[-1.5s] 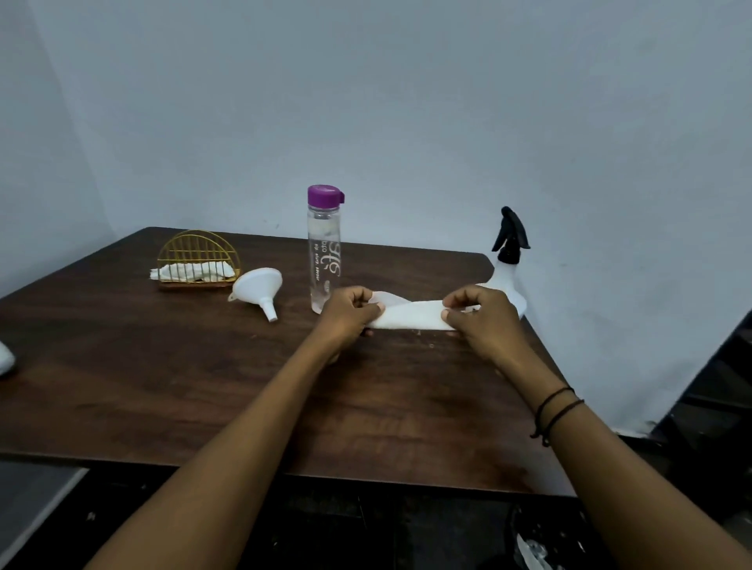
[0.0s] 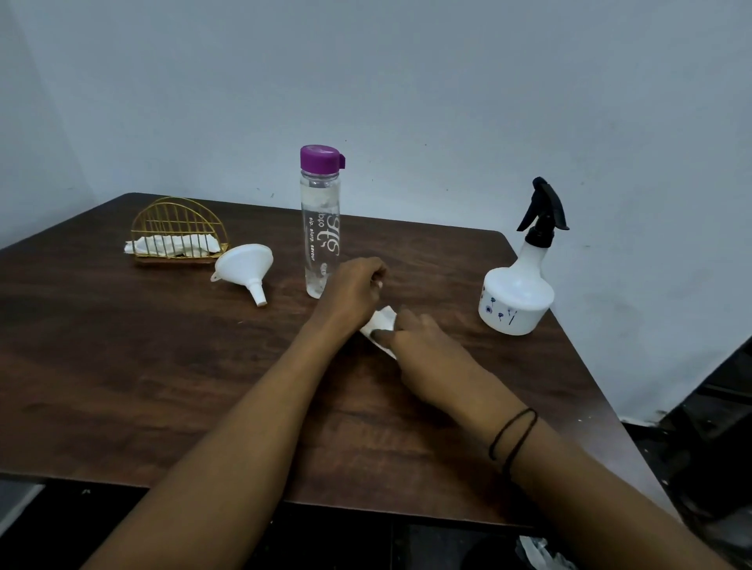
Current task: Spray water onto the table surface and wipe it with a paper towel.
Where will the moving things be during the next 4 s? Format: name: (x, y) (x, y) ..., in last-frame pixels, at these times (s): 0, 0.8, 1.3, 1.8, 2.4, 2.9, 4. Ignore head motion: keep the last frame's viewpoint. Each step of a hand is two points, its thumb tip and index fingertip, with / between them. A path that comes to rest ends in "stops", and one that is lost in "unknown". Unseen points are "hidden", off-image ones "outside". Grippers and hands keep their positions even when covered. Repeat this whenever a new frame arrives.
white paper towel: (381, 328) (382, 309) (389, 323) (437, 310) (454, 343) (580, 369) (655, 525)
left hand: (371, 280)/(383, 274) (370, 278)/(383, 268) (382, 286)/(389, 277) (392, 295)/(395, 287) (424, 337)/(433, 335) (547, 353)/(535, 361) (690, 436)/(682, 410)
right hand: (402, 347)/(373, 320) (394, 331)/(376, 311) (401, 345)/(387, 322) (454, 338)/(443, 317) (483, 370)/(479, 368) (626, 359)/(615, 356) (685, 515)/(681, 522)

